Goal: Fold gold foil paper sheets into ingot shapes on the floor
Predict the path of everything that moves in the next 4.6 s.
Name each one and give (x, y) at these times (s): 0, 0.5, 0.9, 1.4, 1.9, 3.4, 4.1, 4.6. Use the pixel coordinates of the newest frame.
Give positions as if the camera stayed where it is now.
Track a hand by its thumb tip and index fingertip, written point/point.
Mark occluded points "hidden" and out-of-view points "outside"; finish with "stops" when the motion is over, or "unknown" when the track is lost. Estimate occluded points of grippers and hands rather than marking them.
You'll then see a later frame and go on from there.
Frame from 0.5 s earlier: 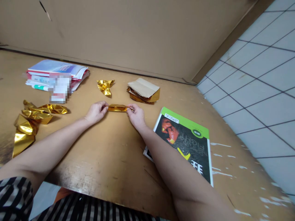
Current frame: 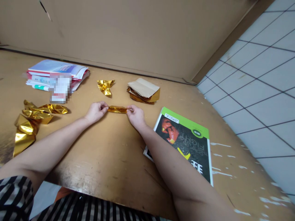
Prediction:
right hand: (126, 109)/(123, 108) (126, 110)/(123, 109) (126, 111)/(122, 110) (125, 112)/(123, 112) (124, 111)/(122, 112) (122, 111)/(123, 114) (122, 109)/(121, 111) (122, 110)/(119, 114)

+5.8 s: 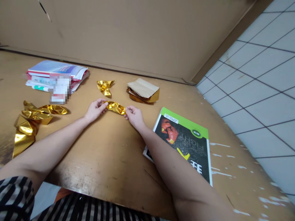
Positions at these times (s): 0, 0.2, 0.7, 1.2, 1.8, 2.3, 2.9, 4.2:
gold foil paper ingot: (116, 107) (116, 107) (120, 102) (128, 98) (124, 99) (119, 103) (111, 82) (110, 88)
left hand: (110, 102)/(107, 103) (110, 103)/(107, 103) (110, 104)/(109, 105) (110, 105)/(110, 106) (111, 107)/(110, 103) (110, 101)/(115, 101) (103, 82)/(105, 81) (140, 96)/(141, 98)
right hand: (123, 108)/(123, 111) (124, 108)/(123, 111) (125, 105)/(127, 108) (131, 102)/(132, 104) (128, 105)/(129, 106) (126, 108)/(126, 109) (128, 104)/(129, 108) (127, 108)/(128, 110)

